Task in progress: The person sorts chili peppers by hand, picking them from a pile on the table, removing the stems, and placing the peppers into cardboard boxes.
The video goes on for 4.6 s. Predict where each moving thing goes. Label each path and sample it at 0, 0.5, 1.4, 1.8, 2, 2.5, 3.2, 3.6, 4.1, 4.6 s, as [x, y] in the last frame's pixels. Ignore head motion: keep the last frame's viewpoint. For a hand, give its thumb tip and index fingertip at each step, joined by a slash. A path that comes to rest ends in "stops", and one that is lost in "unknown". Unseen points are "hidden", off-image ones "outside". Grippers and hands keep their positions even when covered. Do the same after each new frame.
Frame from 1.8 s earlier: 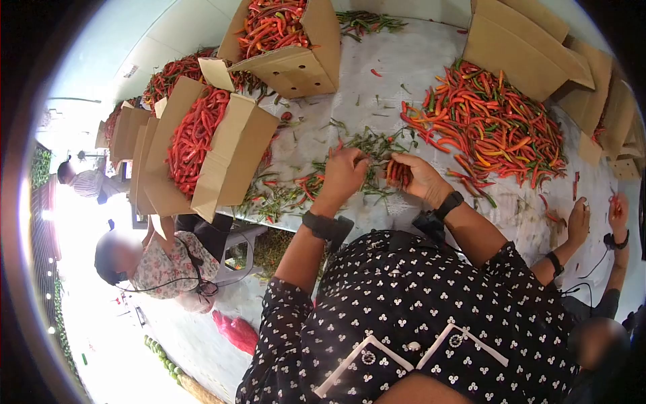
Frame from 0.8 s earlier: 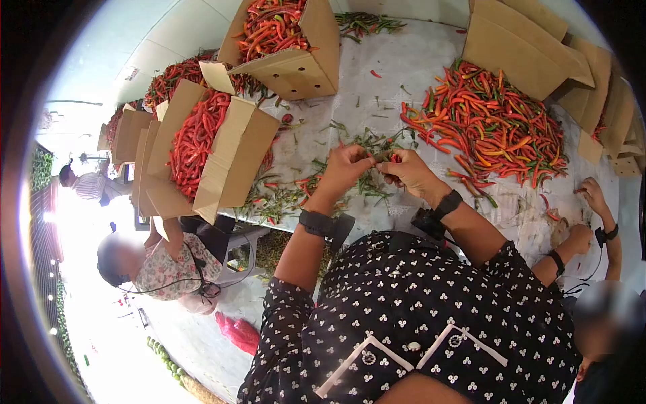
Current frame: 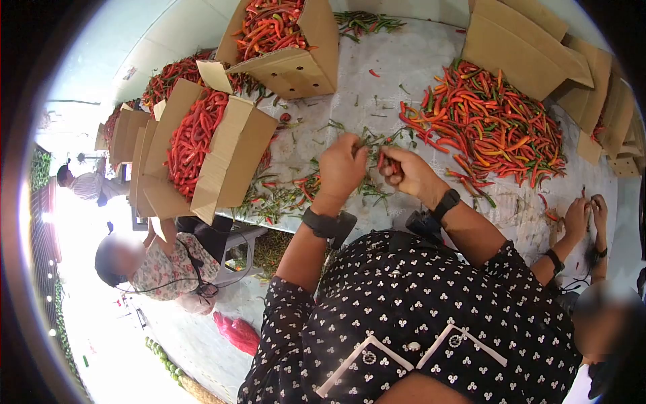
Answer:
handful of red chilies: [391, 166] [394, 147] [398, 147] [411, 155] [406, 163] [387, 159] [407, 164] [402, 165] [395, 166] [386, 166]
left hand: [366, 150]/[358, 147] [393, 167]/[387, 168] [392, 175]/[388, 176] [379, 188]/[375, 187] [348, 166]/[345, 160] [359, 154]/[358, 161] [348, 147]/[343, 154] [354, 159]/[350, 152] [360, 149]/[355, 152] [362, 152]/[361, 159]
right hand: [382, 154]/[383, 163] [402, 128]/[394, 134] [401, 125]/[400, 133] [407, 135]/[406, 142] [402, 146]/[397, 151] [367, 160]/[372, 160] [396, 153]/[393, 155] [392, 152]/[394, 154] [380, 158]/[383, 158] [371, 165]/[372, 163]

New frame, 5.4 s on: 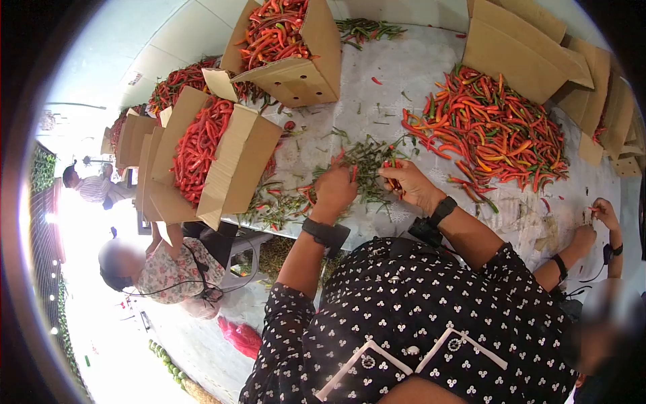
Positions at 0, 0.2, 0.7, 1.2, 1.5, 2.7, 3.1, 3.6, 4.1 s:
handful of red chilies: [393, 178] [391, 178] [392, 178] [390, 170] [401, 172] [381, 171] [381, 122] outside hidden
left hand: [355, 181]/[345, 179] [356, 180]/[345, 178] [358, 181]/[349, 180] [372, 181]/[368, 176] [338, 163]/[333, 160] [365, 178]/[371, 155] [339, 173]/[345, 154] [330, 180]/[340, 172] [323, 180]/[327, 169]
right hand: [380, 169]/[384, 171] [379, 169]/[382, 172] [380, 170]/[383, 172] [376, 165]/[377, 166] [392, 153]/[392, 158] [369, 164]/[369, 165] [379, 104]/[373, 107] outside outside

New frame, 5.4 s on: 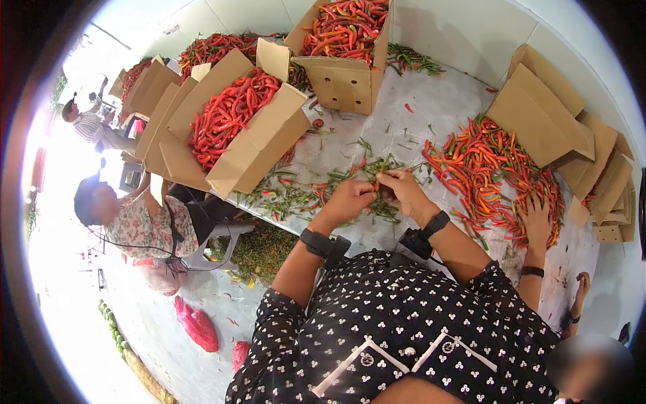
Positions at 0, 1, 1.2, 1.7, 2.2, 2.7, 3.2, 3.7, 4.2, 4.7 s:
dark green chili: hidden [376, 179] [377, 179] [396, 186] hidden hidden hidden hidden hidden hidden
small bunch of chilies: hidden hidden hidden hidden hidden hidden [378, 174] [385, 181] [381, 193] [374, 187]
left hand: [375, 197]/[372, 199] [374, 186]/[371, 184] [379, 184]/[373, 180] [363, 167]/[359, 166] [356, 165]/[356, 166] [345, 180]/[344, 178] [372, 190]/[369, 196] [381, 198]/[376, 197] [348, 199]/[346, 192] [361, 179]/[359, 185]
right hand: [379, 176]/[379, 182] [383, 175]/[380, 177] [385, 175]/[381, 177] [398, 175]/[392, 178] [422, 85]/[412, 88] [359, 211]/[362, 203] [377, 172]/[376, 175] [386, 166]/[382, 171] [374, 186]/[375, 190] [365, 190]/[366, 191]

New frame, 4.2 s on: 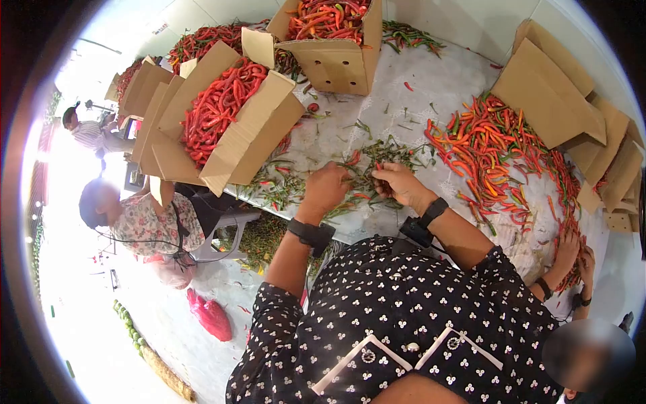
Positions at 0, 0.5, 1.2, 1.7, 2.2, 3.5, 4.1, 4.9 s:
small bunch of chilies: [381, 178] [373, 172] [383, 166] [404, 150] [459, 260] [391, 183] [408, 167] [394, 171]
left hand: [347, 186]/[345, 178] [358, 165]/[357, 171] [369, 181]/[363, 182] [345, 159]/[345, 162] [354, 200]/[352, 194] [365, 182]/[357, 183] [349, 161]/[348, 159] [378, 175]/[374, 172]
right hand: [373, 171]/[374, 174] [363, 176]/[364, 177] [376, 163]/[376, 166] [398, 144]/[398, 146] [458, 269]/[463, 268] [383, 180]/[384, 185] [404, 159]/[402, 166] [388, 168]/[389, 169]

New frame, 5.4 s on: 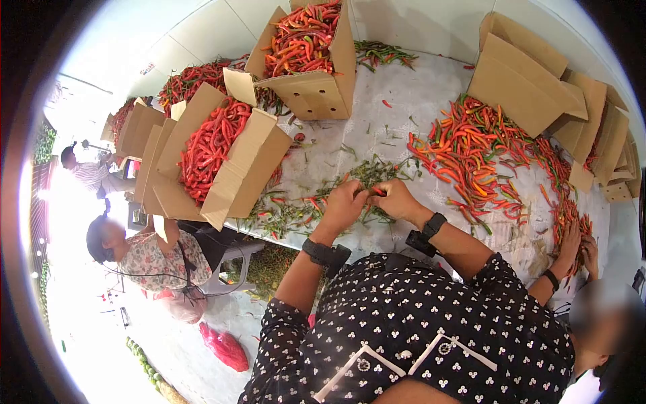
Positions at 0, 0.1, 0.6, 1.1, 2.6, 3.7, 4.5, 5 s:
pile of red and orange chilies: [472, 150] [472, 150] [472, 150] [472, 150] [543, 178] [545, 188] [537, 192] [537, 192]
small bunch of chilies: [376, 193] [377, 192] [360, 178] [347, 183] [348, 192] [347, 196] [344, 197] [345, 203]
left hand: [366, 193]/[360, 194] [365, 190]/[360, 195] [351, 169]/[368, 176] [331, 168]/[349, 172] [343, 176]/[348, 188] [342, 181]/[348, 194] stops
right hand: [370, 200]/[373, 199] [368, 199]/[371, 199] [356, 174]/[361, 176] [358, 149]/[359, 135] [496, 138]/[497, 126] [505, 206]/[505, 196] [451, 180]/[448, 173] [406, 155]/[403, 151]

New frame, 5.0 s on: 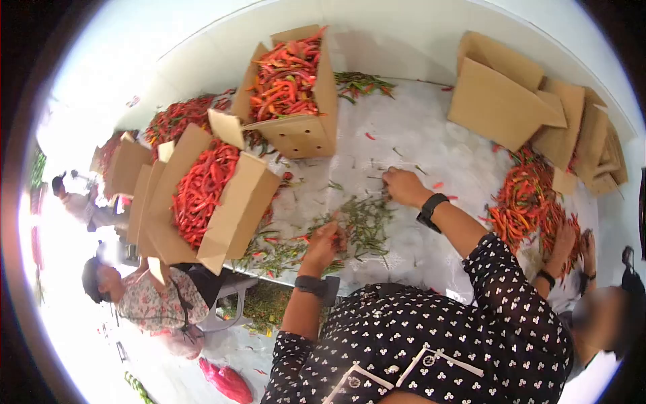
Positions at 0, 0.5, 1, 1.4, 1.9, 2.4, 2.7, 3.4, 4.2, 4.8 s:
small bunch of chilies: [337, 239] [336, 237] [325, 223] hidden hidden hidden hidden hidden hidden hidden
few small chilies: hidden hidden hidden [363, 231] [371, 229] [372, 234] [360, 233] [347, 231] [358, 237] [354, 224]
left hand: [334, 223]/[339, 231] [334, 219]/[339, 226] [312, 208]/[321, 213] [345, 246]/[336, 246] [329, 227]/[326, 219] [308, 235]/[303, 232] [316, 224]/[315, 225] [328, 222]/[333, 229] [324, 245]/[316, 246] [332, 242]/[331, 237]
right hand: [392, 187]/[389, 183] [466, 209]/[466, 200] [384, 235]/[385, 230] [360, 238]/[362, 234] [365, 212]/[363, 223] [362, 222]/[368, 226] [349, 224]/[348, 225] [342, 236]/[340, 236] [347, 231]/[352, 233] [345, 220]/[350, 222]

